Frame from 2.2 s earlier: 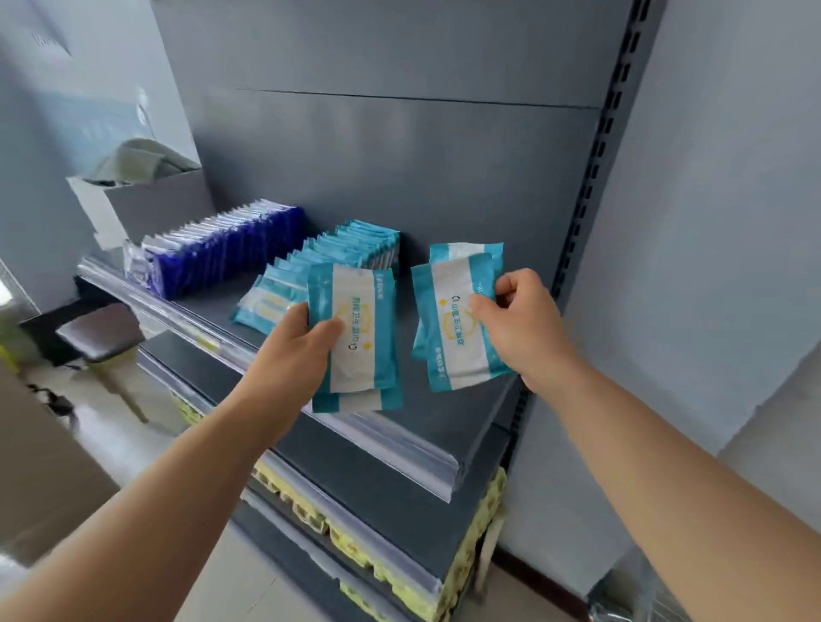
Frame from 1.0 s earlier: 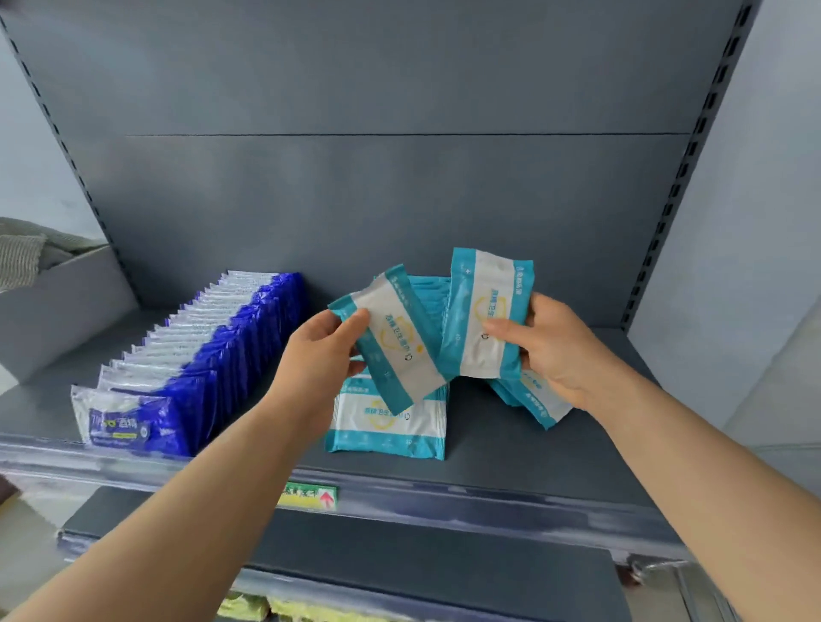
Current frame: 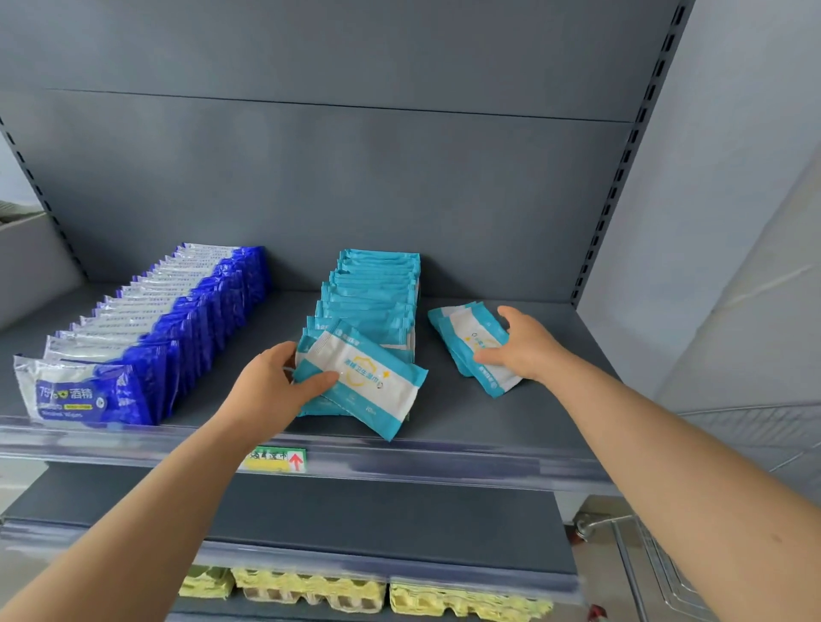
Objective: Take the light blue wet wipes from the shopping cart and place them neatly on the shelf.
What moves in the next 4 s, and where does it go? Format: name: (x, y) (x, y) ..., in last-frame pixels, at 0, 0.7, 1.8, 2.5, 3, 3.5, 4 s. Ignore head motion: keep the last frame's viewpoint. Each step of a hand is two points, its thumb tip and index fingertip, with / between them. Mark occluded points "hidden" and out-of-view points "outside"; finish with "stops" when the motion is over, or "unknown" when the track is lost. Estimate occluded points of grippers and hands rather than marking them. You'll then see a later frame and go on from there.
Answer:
light blue wet wipes pack: (363, 378) (357, 370) (345, 387) (320, 399) (303, 396) hidden hidden
pair of light blue wet wipes packs: (476, 345) (469, 334) (387, 347) (376, 374) (360, 393) (345, 383) (342, 393)
left hand: (339, 372)/(318, 367) (340, 374)/(300, 352) (317, 374)/(306, 347) (322, 388)/(304, 346) (290, 397)/(305, 347) (324, 418)/(335, 328) (325, 413)/(324, 347)
right hand: (476, 355)/(499, 311) (476, 348)/(472, 331) (398, 360)/(399, 348) (399, 378)/(407, 371) (385, 410)/(394, 381) (371, 405)/(379, 342) (357, 420)/(380, 353)

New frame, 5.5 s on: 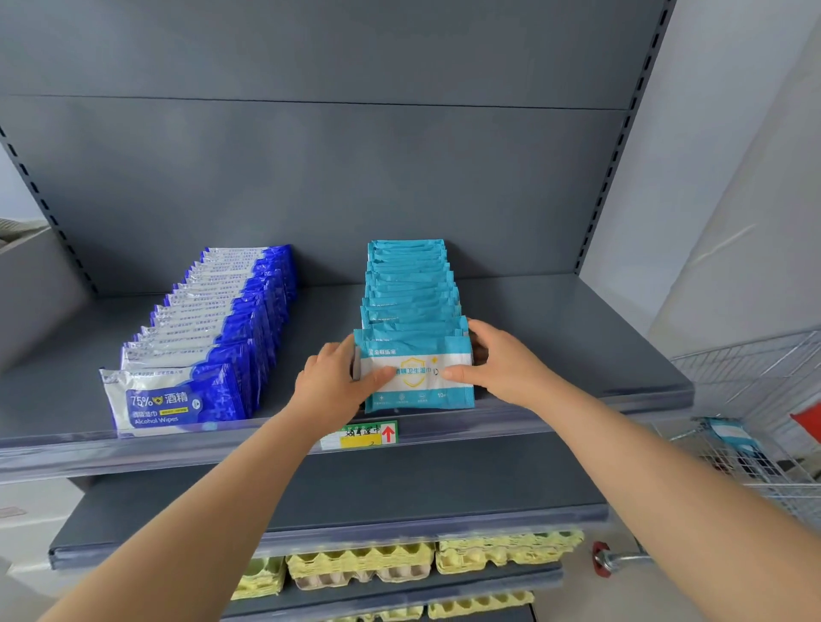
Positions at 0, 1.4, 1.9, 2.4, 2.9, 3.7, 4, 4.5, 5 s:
pair of light blue wet wipes packs: (416, 372) hidden hidden hidden hidden hidden hidden hidden (756, 343)
light blue wet wipes pack: (731, 435) (731, 435) (731, 435) (731, 435) (723, 432) (692, 431) (708, 404) (756, 360) (773, 341)
light blue wet wipes pack: hidden hidden (747, 444) (747, 444) (747, 444) (737, 438) (758, 401) (786, 360) (810, 329)
left hand: (398, 364)/(377, 350) outside/(809, 359) (813, 370)/(797, 365) (745, 397)/(736, 397) (717, 425)/(706, 426) (692, 425)/(681, 419) (706, 397)/(698, 391) (744, 346)/(755, 346) (763, 319)/(768, 323)
right hand: (441, 373)/(444, 329) outside outside (796, 411)/(789, 405) (744, 434)/(732, 432) (738, 435)/(739, 437) (759, 401)/(758, 397) (787, 358)/(768, 348) (797, 328)/(773, 319)

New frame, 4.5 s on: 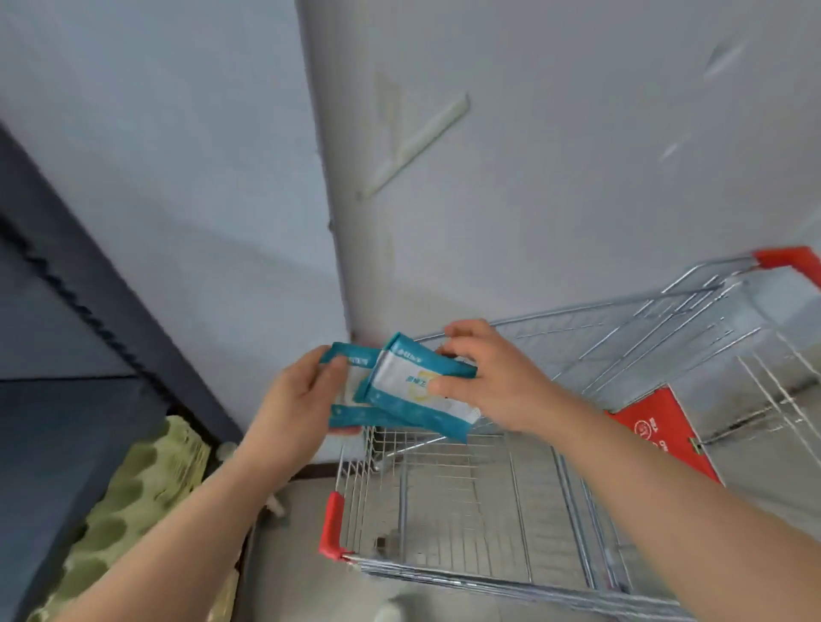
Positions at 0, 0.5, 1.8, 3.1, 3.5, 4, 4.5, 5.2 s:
light blue wet wipes pack: (425, 386) outside hidden hidden outside outside outside hidden
right hand: (427, 383)/(424, 355) outside unknown

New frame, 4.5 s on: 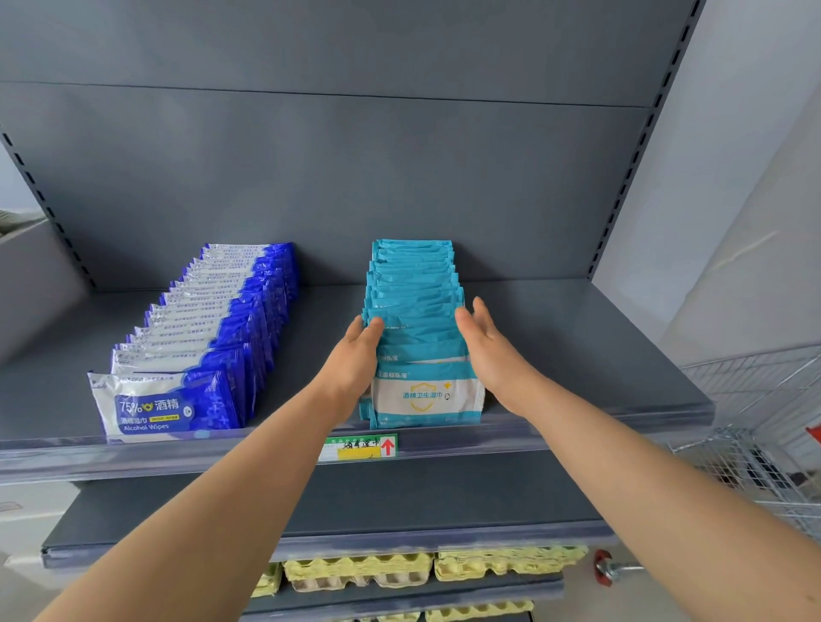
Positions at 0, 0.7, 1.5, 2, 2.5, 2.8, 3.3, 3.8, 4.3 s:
left hand: (380, 318)/(387, 313) (411, 420)/(374, 380) (391, 381)/(368, 361) (387, 295)/(344, 293) (384, 272)/(360, 281) (386, 259)/(365, 267) (390, 255)/(372, 258) (400, 345)/(382, 301) (396, 367)/(376, 319)
right hand: (457, 307)/(475, 294) (445, 382)/(464, 309) (464, 352)/(483, 321) (471, 296)/(485, 288) (448, 284)/(439, 292) (431, 262)/(448, 258) (415, 263)/(436, 251) (422, 327)/(421, 295) (436, 364)/(419, 321)

